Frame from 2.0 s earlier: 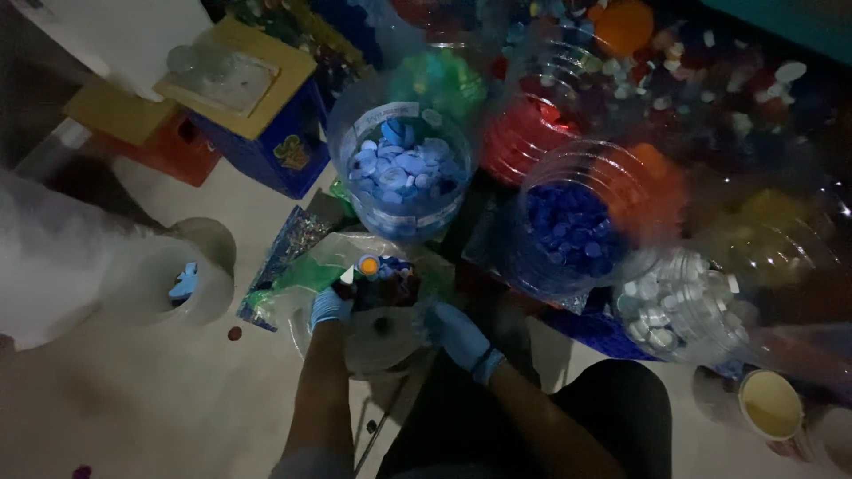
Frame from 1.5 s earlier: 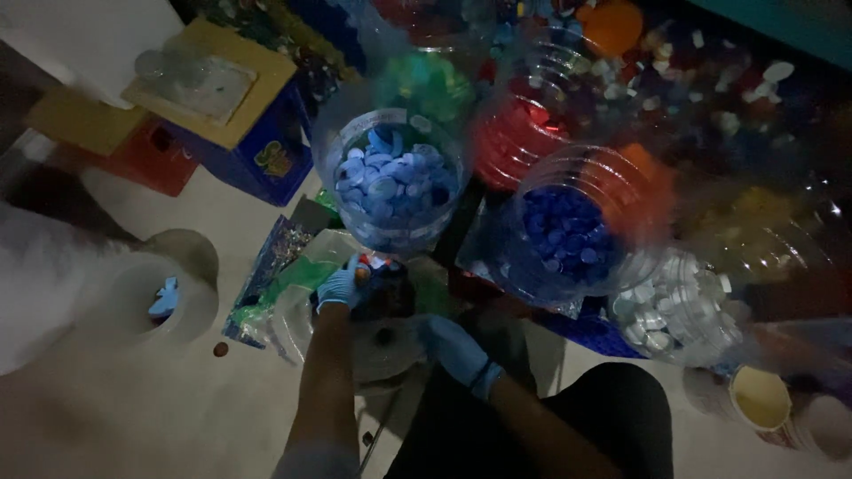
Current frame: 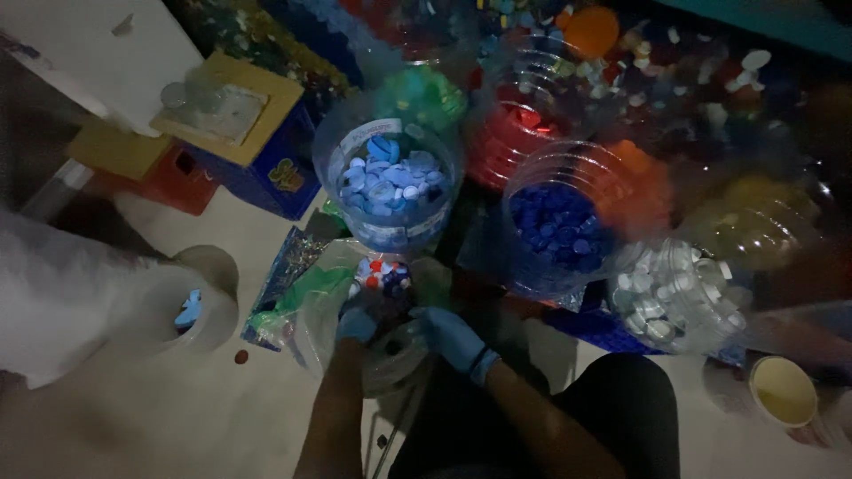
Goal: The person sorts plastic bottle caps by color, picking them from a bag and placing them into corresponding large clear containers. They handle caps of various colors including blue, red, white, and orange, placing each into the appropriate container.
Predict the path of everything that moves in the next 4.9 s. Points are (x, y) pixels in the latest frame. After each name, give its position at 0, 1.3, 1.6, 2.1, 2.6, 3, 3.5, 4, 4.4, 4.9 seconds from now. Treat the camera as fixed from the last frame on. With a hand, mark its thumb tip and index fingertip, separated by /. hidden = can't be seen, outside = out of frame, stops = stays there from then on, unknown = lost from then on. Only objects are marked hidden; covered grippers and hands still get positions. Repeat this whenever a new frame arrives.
handful of white and pale blue bottle caps: (369, 301) (367, 319) (367, 319) (373, 320) (374, 321) (381, 319) (378, 323) (370, 318) (365, 320) (372, 310)
dark blue bottle cap: hidden hidden hidden (397, 300) (399, 296) (398, 297) (398, 292) (399, 286) (454, 268) (547, 221)
left hand: (389, 285)/(381, 284) (360, 294)/(356, 299) (362, 296)/(356, 302) (375, 291)/(369, 291) (375, 293)/(371, 289) (383, 288)/(382, 288) (380, 296)/(378, 297) (368, 294)/(369, 298) (359, 284)/(361, 281) (354, 275)/(361, 264)
right hand: (425, 310)/(413, 310) (384, 304)/(382, 291) (385, 308)/(383, 291) (383, 306)/(380, 285) (383, 303)/(383, 282) (382, 304)/(379, 285) (388, 296)/(387, 276) (390, 296)/(385, 277) (439, 280)/(446, 254) (535, 237)/(549, 205)

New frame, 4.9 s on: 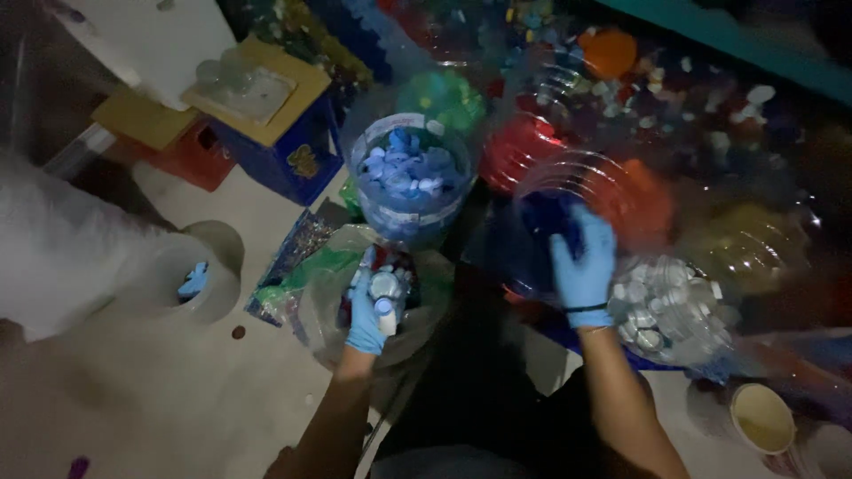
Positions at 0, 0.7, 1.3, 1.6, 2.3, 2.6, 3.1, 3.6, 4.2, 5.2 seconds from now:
handful of white and pale blue bottle caps: (385, 295) (378, 284) (375, 281) (377, 277) (385, 273) (387, 269) (388, 262) (395, 269) (411, 271) hidden
orange bottle cap: hidden hidden hidden hidden hidden (379, 278) (380, 279) (383, 281) (391, 283) (471, 297)
left hand: (371, 259)/(379, 251) (353, 255)/(370, 254) (354, 267)/(378, 262) (351, 266)/(370, 255) (368, 248)/(373, 241) (370, 251)/(381, 247) (374, 257)/(388, 249) (383, 262)/(381, 256) (385, 263)/(398, 253) (469, 285)/(478, 269)
right hand: (552, 238)/(569, 208) (397, 306)/(399, 293) (375, 304)/(381, 293) (397, 279)/(396, 271) (379, 276)/(373, 252) (383, 283)/(375, 249) (408, 200)/(412, 178) (390, 295)/(398, 274) (423, 283)/(423, 269) (649, 312)/(655, 311)

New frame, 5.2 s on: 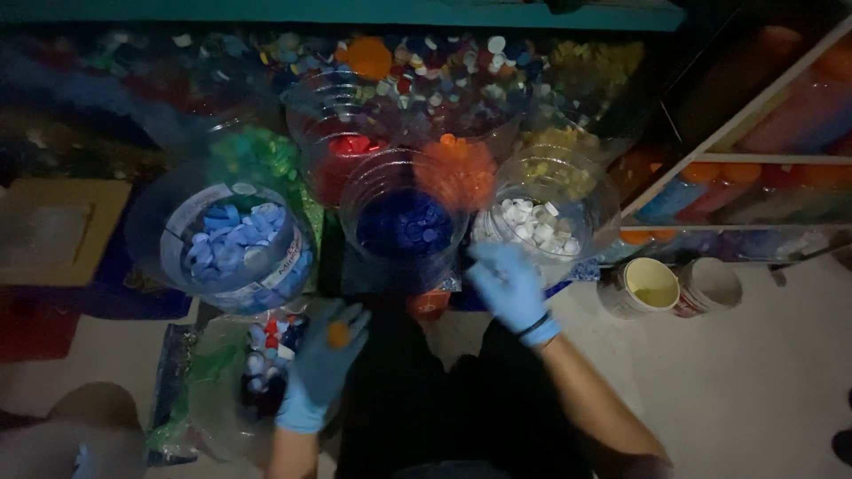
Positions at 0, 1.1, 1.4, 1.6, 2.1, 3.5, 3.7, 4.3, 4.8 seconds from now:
orange bottle cap: (338, 334) (429, 141) hidden hidden hidden hidden hidden hidden hidden
handful of mixed-color bottle caps: hidden hidden hidden hidden hidden (273, 355) (268, 366) (273, 370) (261, 372)
left hand: (329, 325)/(335, 304) (282, 371)/(280, 359) (292, 360)/(279, 350) (284, 335)/(274, 335) (297, 354)/(276, 342) (286, 351)/(280, 349) (264, 346)/(269, 347) (289, 361)/(273, 357) (238, 350)/(240, 333)
right hand: (478, 270)/(483, 266) (439, 158)/(435, 148) (343, 314)/(334, 299) (315, 365)/(305, 352) (319, 383)/(311, 373) (315, 368)/(309, 363) (313, 361)/(311, 352) (267, 385)/(253, 356) (279, 359)/(276, 350)

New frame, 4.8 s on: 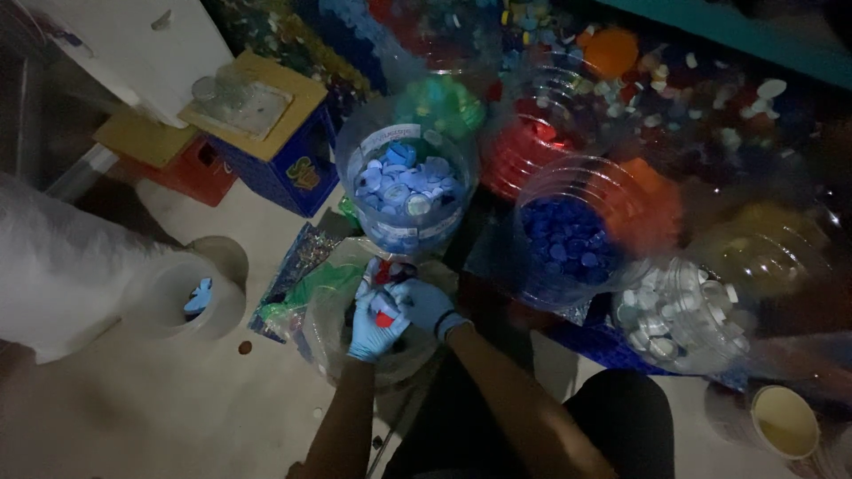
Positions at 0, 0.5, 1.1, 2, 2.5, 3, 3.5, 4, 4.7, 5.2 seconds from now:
handful of mixed-color bottle caps: (385, 307) (385, 309) (394, 303) (421, 303) (417, 300) (415, 300) (410, 296) (408, 307) (397, 310) (393, 311)
red bottle cap: (383, 319) (385, 323) (396, 319) (428, 317) (419, 317) (428, 317) (415, 315) (412, 320) (403, 321) (398, 324)
left hand: (376, 279)/(381, 264) (369, 288)/(377, 280) (377, 290)/(391, 268) (408, 281)/(421, 283) (394, 282)/(422, 293) (392, 276)/(416, 283) (387, 275)/(404, 286) (391, 277)/(414, 280) (386, 278)/(398, 278) (371, 280)/(401, 266)
right hand: (390, 299)/(389, 289) (429, 280)/(424, 268) (778, 298)/(782, 280) (426, 327)/(436, 302) (420, 323)/(425, 304) (417, 317)/(428, 295) (421, 309)/(428, 294) (413, 284)/(419, 266) (413, 211)/(416, 197) (431, 166)/(433, 161)

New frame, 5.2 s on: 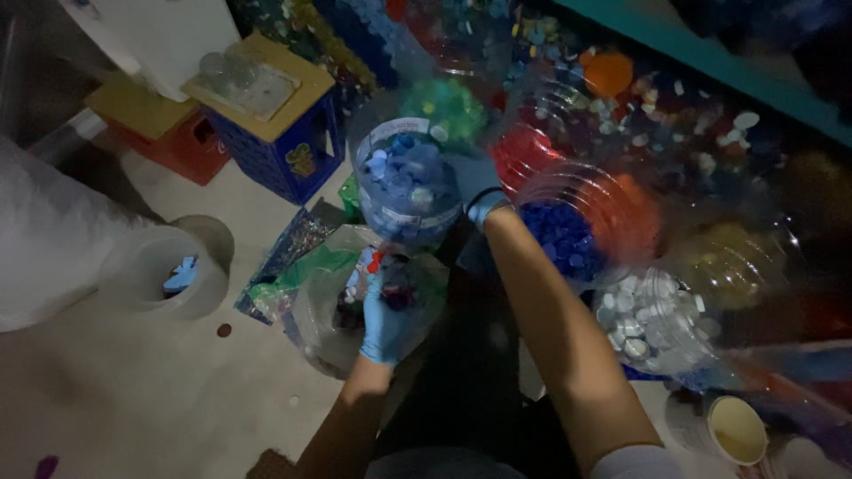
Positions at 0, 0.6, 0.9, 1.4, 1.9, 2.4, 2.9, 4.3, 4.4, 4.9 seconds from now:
handful of mixed-color bottle caps: (397, 287) (400, 285) (403, 289) (407, 290) (407, 297) (407, 301) (410, 298) (401, 301) (403, 301) (410, 300)
left hand: (379, 256)/(408, 245) (380, 259)/(398, 264) (395, 262)/(404, 271) (396, 261)/(407, 263) (389, 270)/(413, 257) (411, 272)/(414, 268) (414, 276)/(415, 265) (402, 280)/(405, 273) (406, 280)/(410, 272) (419, 282)/(423, 271)
right hand: (440, 156)/(442, 152) (402, 254)/(397, 243) (411, 287)/(405, 274) (413, 246)/(416, 228) (396, 280)/(394, 263) (404, 287)/(401, 268) (412, 280)/(402, 266) (406, 286)/(405, 274) (405, 288)/(403, 275) (415, 285)/(413, 272)

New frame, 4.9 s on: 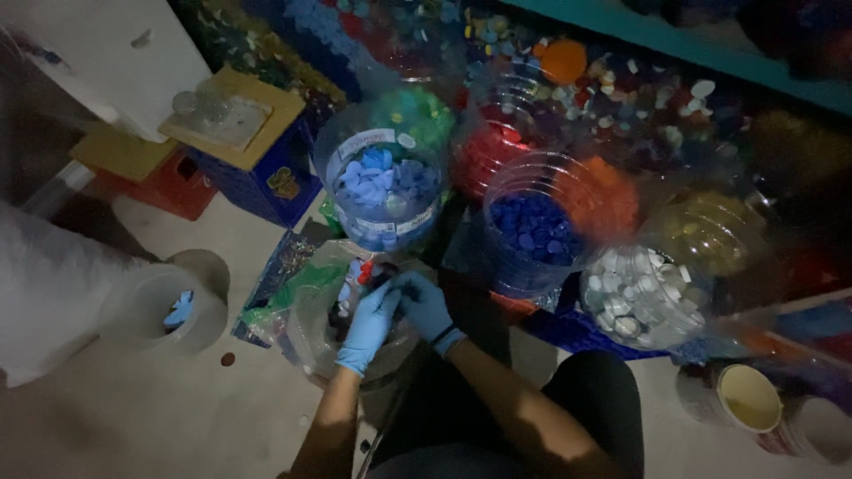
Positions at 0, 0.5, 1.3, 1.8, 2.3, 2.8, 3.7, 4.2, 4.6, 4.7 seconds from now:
handful of mixed-color bottle caps: (394, 306) (384, 306) (391, 308) (465, 312) (505, 318) (454, 315) hidden hidden hidden hidden
red bottle cap: hidden (388, 289) (396, 292) (474, 294) (527, 302) (481, 316) (460, 320) (479, 291) (526, 216) (534, 189)
left hand: (400, 288)/(404, 277) (384, 274)/(395, 269) (385, 286)/(398, 284) (469, 281)/(490, 297) (520, 294)/(528, 303) (471, 307)/(471, 284) (412, 309)/(410, 319) (491, 353)/(477, 335) (456, 347)/(459, 338) (431, 335)/(437, 326)
right hand: (401, 291)/(397, 279) (407, 283)/(405, 276) (597, 281)/(587, 272) (742, 281)/(744, 266) (544, 314)/(548, 287) (482, 320)/(480, 297) (457, 328)/(452, 306) (486, 296)/(478, 278) (532, 216)/(524, 203) (543, 182)/(534, 173)

